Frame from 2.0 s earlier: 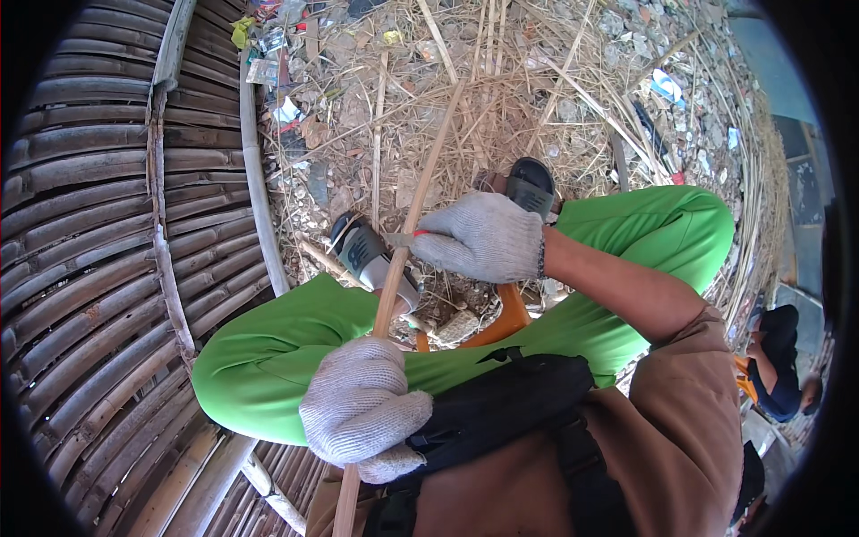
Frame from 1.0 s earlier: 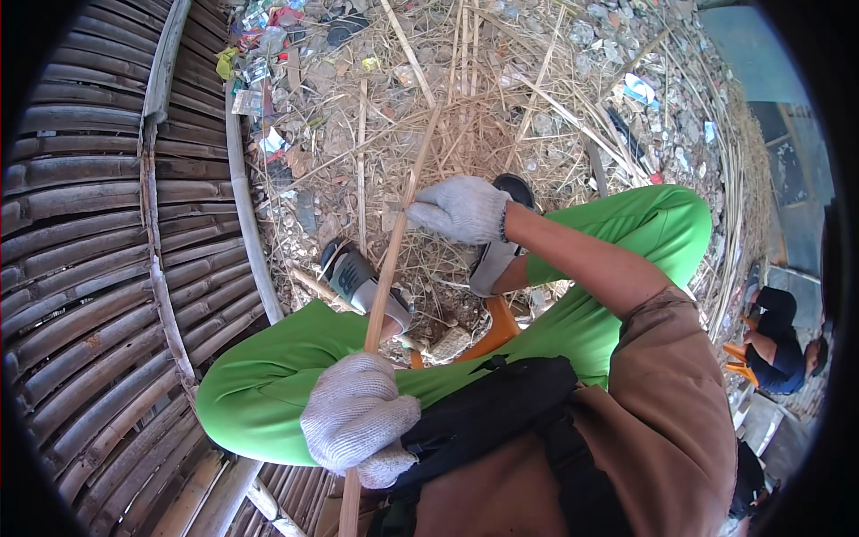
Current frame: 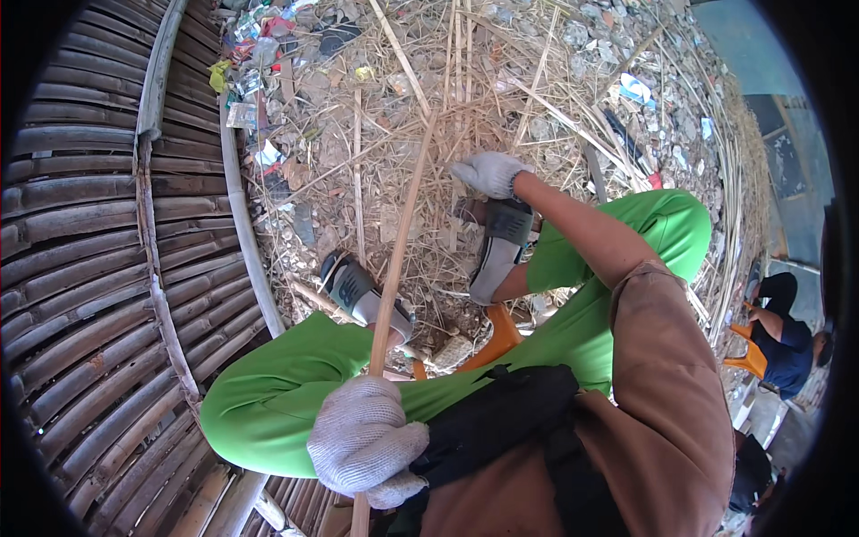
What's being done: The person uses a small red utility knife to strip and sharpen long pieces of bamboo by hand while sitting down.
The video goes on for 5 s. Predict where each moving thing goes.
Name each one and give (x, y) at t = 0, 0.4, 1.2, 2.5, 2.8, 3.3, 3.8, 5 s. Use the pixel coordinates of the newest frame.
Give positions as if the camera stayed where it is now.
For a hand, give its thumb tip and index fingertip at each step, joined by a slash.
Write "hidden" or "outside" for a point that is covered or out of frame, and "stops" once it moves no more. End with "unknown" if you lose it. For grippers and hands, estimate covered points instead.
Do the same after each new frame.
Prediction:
long bamboo strip: (393, 275) (390, 276) (392, 275) (392, 266) (386, 271) (385, 269) (362, 292) (408, 222)
small red utility knife: (454, 164) (417, 194) (419, 189) (420, 180) (414, 194) (425, 143) (445, 115) (476, 134)
left hand: (435, 487)/(419, 435) (439, 490)/(422, 436) (451, 477)/(433, 443) (449, 474)/(425, 438) (444, 476)/(417, 440) (443, 476)/(410, 442) (370, 489)/(374, 439) (412, 532)/(383, 495)
right hand: (451, 171)/(471, 179) (420, 195)/(434, 199) (420, 193)/(438, 196) (421, 187)/(435, 188) (416, 197)/(428, 196) (422, 146)/(438, 150) (442, 118)/(454, 123) (467, 217)/(496, 126)

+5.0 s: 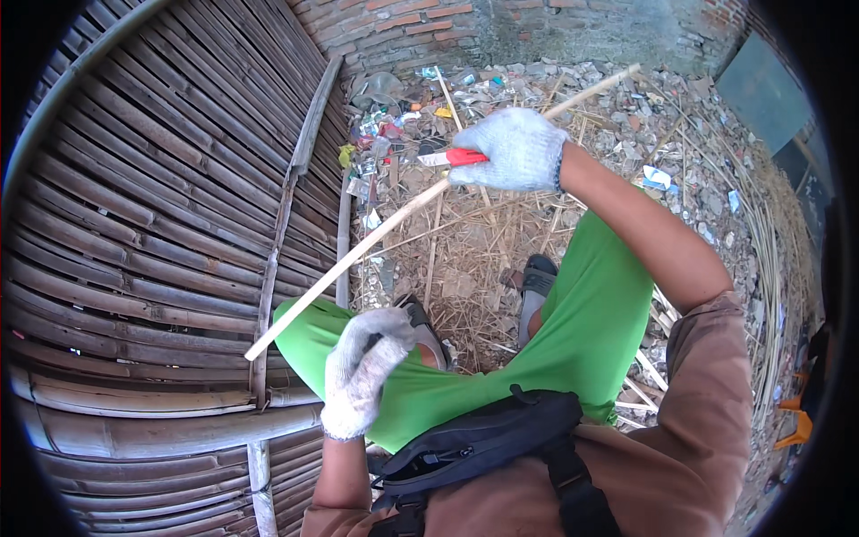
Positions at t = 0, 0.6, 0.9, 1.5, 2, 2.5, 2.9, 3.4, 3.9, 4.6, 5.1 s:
long bamboo strip: (436, 189) (479, 227) (471, 258) (446, 266) (452, 279) (450, 287) (450, 291) (450, 297) (454, 288) (435, 312) (437, 313)
small red utility knife: (460, 157) (478, 167) (499, 215) (475, 234) (469, 265) (466, 260) (462, 273) (468, 264) (466, 261) (477, 238) (454, 269)
left hand: (388, 340)/(385, 309) (462, 278)/(480, 279) (458, 299)/(471, 301) (455, 303)/(443, 274) (479, 327)/(457, 324) (485, 323)/(458, 322) (487, 332)/(460, 327) (478, 358)/(462, 340) (475, 382)/(448, 365) (384, 494)/(358, 484) (446, 413)/(416, 394)
right hand: (454, 182)/(474, 159) (476, 193)/(490, 165) (497, 218)/(508, 209) (477, 242)/(485, 234) (476, 270)/(484, 265) (468, 266)/(475, 260) (467, 278)/(476, 275) (470, 271)/(475, 268) (470, 267)/(473, 261) (480, 250)/(490, 252) (460, 276)/(469, 272)

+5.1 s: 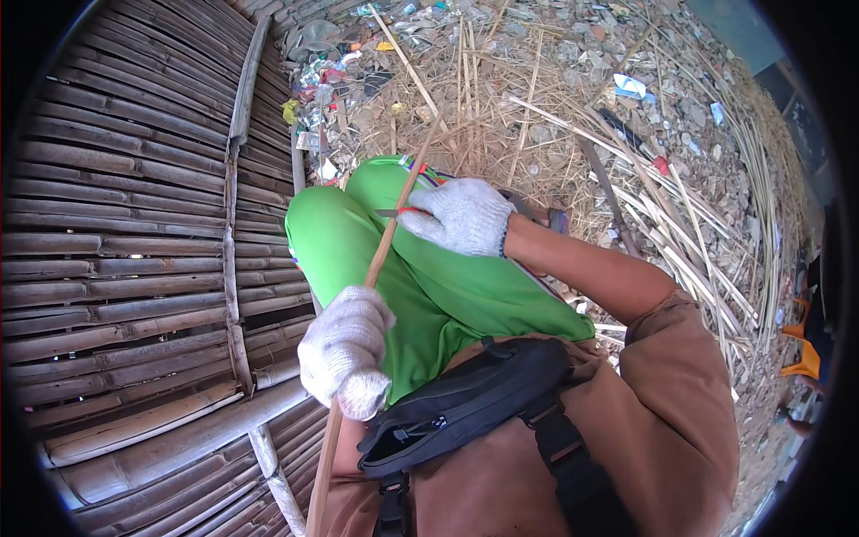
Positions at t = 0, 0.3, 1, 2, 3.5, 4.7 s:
long bamboo strip: (373, 273) (384, 276) (404, 286) (401, 301) (380, 321) (359, 337)
small red utility knife: (404, 211) (407, 235) (413, 256) (410, 270) (410, 240) (423, 215)
left hand: (400, 391)/(369, 370) (422, 376)/(399, 352) (451, 390)/(422, 379) (440, 420)/(413, 402) (421, 455)/(391, 436) (420, 449)/(400, 423)
right hand: (410, 217)/(423, 211) (414, 245)/(420, 236) (420, 257)/(436, 246) (422, 259)/(437, 245) (419, 242)/(436, 232) (427, 224)/(439, 220)

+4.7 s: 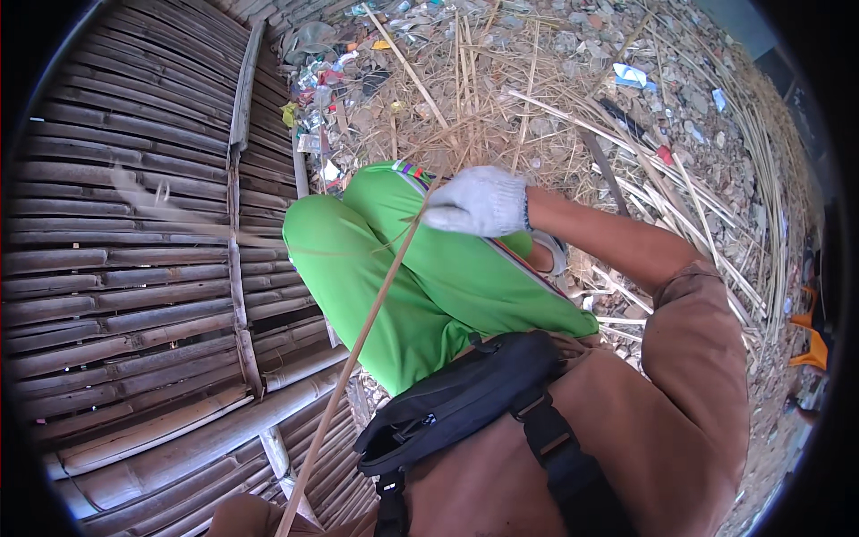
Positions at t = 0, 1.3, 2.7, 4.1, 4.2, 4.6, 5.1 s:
long bamboo strip: (360, 342) (310, 285) (376, 283) (363, 296) (355, 298) (356, 291) (241, 223)
small red utility knife: (424, 215) (505, 116) (414, 255) (395, 286) (394, 281) (436, 194) (434, 118)
left hand: (421, 452)/(402, 426) (182, 419)/(235, 432) (410, 381)/(382, 367) (379, 384)/(364, 375) (357, 380)/(358, 374) (338, 384)/(349, 378) (192, 342)/(238, 341)
right hand: (427, 225)/(441, 219) (495, 116)/(506, 130) (421, 259)/(444, 250) (403, 302)/(417, 290) (400, 292)/(418, 279) (433, 206)/(456, 207) (427, 129)/(448, 126)

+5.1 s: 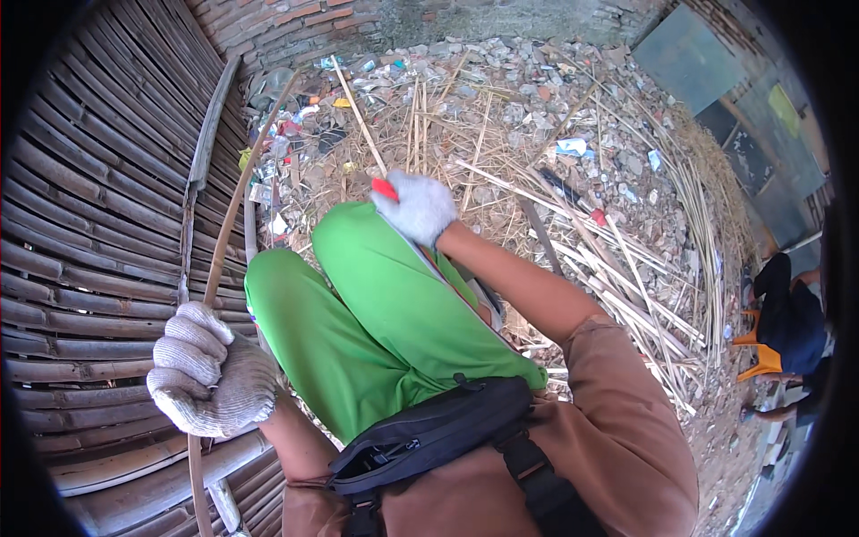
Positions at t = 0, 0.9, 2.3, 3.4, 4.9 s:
long bamboo strip: (215, 275) (242, 233) (405, 163) (272, 249) (222, 289)
small red utility knife: (384, 188) (341, 154) (408, 160) (313, 235) (300, 296)
left hand: (162, 391)/(207, 394) (127, 311)/(170, 342) (354, 313)/(335, 261) (196, 315)/(231, 257) (177, 382)/(205, 303)
right hand: (377, 198)/(395, 196) (328, 171)/(332, 146) (387, 178)/(386, 169) (297, 241)/(303, 256) (302, 299)/(307, 303)

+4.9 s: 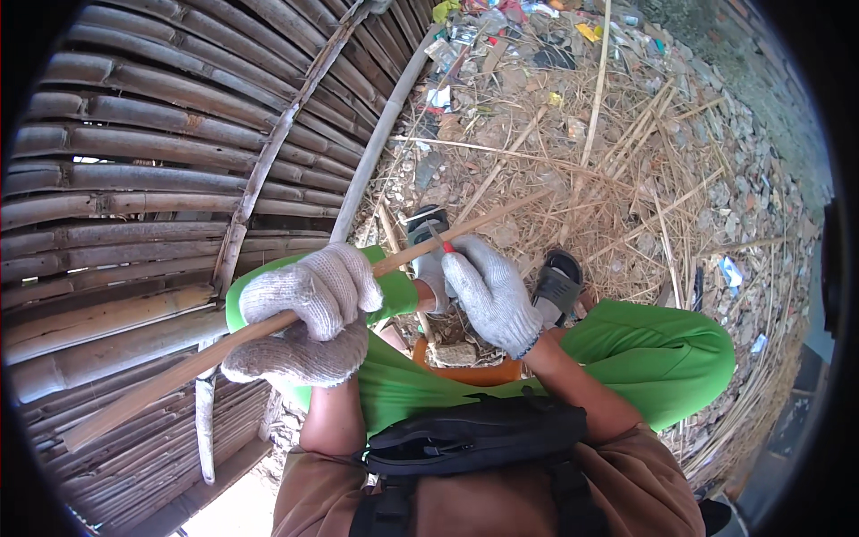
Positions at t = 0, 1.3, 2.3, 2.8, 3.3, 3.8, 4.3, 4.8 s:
long bamboo strip: (369, 274) (400, 308) (442, 245) (393, 269) (344, 323) (352, 325) (366, 319) (369, 306)
small red utility knife: (446, 247) (438, 283) hidden hidden (706, 304) (408, 296) (425, 286) (419, 273)
left hand: (236, 399)/(329, 292) (275, 348)/(341, 360) (269, 315)/(335, 328) (271, 310)/(321, 325) (266, 346)/(312, 350) (267, 355)/(312, 363) (261, 362)/(315, 368) (247, 341)/(307, 361)
right hand: (446, 260)/(445, 255) (437, 298)/(441, 284) (661, 364)/(654, 370) (690, 372)/(684, 376) (738, 281)/(714, 249) (404, 309)/(423, 300) (415, 312)/(434, 303) (419, 289)/(432, 285)

